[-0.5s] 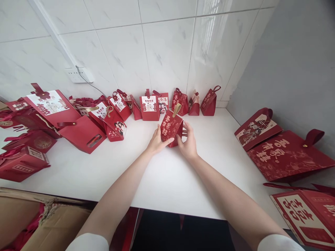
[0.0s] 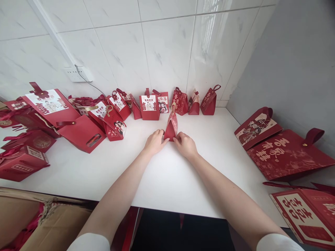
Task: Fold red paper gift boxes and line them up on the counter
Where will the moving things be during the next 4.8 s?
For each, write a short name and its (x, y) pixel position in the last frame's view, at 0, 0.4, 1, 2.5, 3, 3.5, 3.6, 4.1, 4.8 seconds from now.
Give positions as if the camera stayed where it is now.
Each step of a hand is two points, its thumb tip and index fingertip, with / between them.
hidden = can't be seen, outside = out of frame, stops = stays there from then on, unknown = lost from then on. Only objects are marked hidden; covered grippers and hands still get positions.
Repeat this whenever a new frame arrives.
red floral gift box with gold characters and gold loop: (171, 128) (170, 129) (180, 129) (171, 126) (172, 130) (171, 130) (171, 130) (171, 131) (171, 128)
left hand: (168, 139)/(165, 135) (166, 142)/(165, 144) (164, 131)/(163, 133) (161, 129)/(158, 127) (165, 132)/(165, 127) (164, 133)/(164, 127) (166, 137)/(165, 127) (168, 139)/(165, 130) (171, 142)/(167, 146)
right hand: (176, 139)/(177, 141) (177, 138)/(177, 140) (189, 129)/(187, 132) (184, 130)/(186, 122) (179, 136)/(181, 126) (179, 136)/(181, 126) (179, 137)/(181, 125) (180, 137)/(181, 125) (175, 137)/(175, 131)

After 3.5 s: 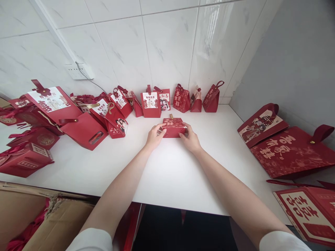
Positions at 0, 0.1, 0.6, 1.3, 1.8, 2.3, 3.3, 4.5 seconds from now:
left hand: (165, 130)/(166, 124) (168, 134)/(166, 124) (170, 136)/(166, 127) (173, 139)/(168, 143) (172, 135)/(168, 143) (166, 128)/(164, 119) (163, 126)/(165, 122) (154, 122)/(156, 125)
right hand: (181, 134)/(182, 123) (181, 134)/(183, 123) (181, 134)/(183, 123) (177, 135)/(177, 129) (177, 135)/(176, 131) (175, 136)/(177, 121) (176, 137)/(177, 121) (177, 132)/(179, 125)

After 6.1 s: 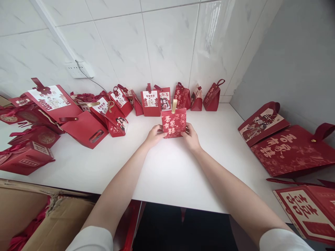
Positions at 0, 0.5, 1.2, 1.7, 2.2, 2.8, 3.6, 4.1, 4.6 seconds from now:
left hand: (167, 133)/(165, 130) (163, 126)/(162, 130) (163, 127)/(164, 127) (169, 133)/(165, 131) (168, 137)/(165, 140) (167, 138)/(166, 141) (170, 136)/(159, 123) (135, 124)/(128, 117) (170, 140)/(170, 130)
right hand: (182, 132)/(181, 124) (180, 128)/(183, 130) (181, 128)/(183, 131) (183, 129)/(185, 121) (179, 134)/(178, 133) (179, 135)/(179, 135) (188, 127)/(189, 122) (187, 126)/(188, 124) (170, 138)/(174, 122)

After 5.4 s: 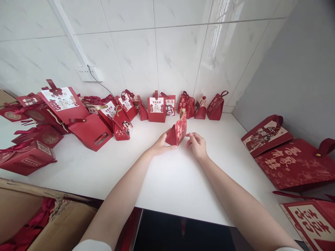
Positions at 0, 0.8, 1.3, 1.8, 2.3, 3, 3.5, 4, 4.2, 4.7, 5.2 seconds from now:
red floral gift box with gold characters and gold loop: (177, 131) (174, 133) (174, 136) (175, 136) (172, 131) (179, 132) (177, 132) (177, 132) (176, 132) (174, 127) (160, 132)
left hand: (177, 147)/(174, 129) (167, 142)/(167, 136) (165, 148)/(166, 142) (165, 148)/(164, 145) (164, 133)/(163, 128) (172, 140)/(170, 142) (174, 145)/(172, 148) (173, 147)/(171, 150) (173, 147)/(171, 151) (168, 132)/(165, 131) (141, 120)/(139, 117)
right hand: (191, 134)/(187, 135) (183, 139)/(184, 140) (180, 145)/(179, 139) (183, 148)/(181, 144) (181, 143)/(181, 143) (182, 140)/(182, 142) (184, 141)/(184, 140) (184, 144)/(185, 146) (185, 144)/(185, 147) (193, 133)/(192, 131) (190, 134)/(190, 133)

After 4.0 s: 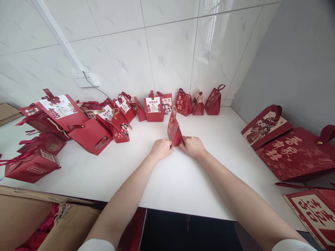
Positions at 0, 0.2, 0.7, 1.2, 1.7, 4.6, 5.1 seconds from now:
red floral gift box with gold characters and gold loop: (174, 131) (174, 131) (171, 126) (157, 132) (156, 132) hidden hidden
left hand: (172, 146)/(170, 149) (172, 146)/(170, 150) (165, 132)/(162, 131) (137, 122)/(136, 119) (164, 131)/(143, 116) unknown
right hand: (183, 142)/(184, 144) (183, 143)/(184, 145) (191, 130)/(190, 128) (188, 132)/(188, 130) (169, 148)/(171, 133) (181, 146)/(179, 145) (180, 146)/(179, 145)

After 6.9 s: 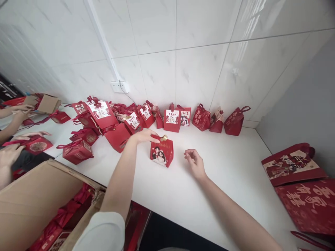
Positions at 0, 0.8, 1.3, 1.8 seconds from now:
red gift box with wedding couple picture and gold loop: (162, 153) (186, 156) stops
left hand: (159, 142)/(160, 138) (186, 145)/(185, 146) (184, 145)/(184, 144) (184, 143)/(183, 145)
right hand: (187, 154)/(186, 153) (199, 145)/(188, 139) (189, 146)/(185, 134) (187, 142)/(189, 144)

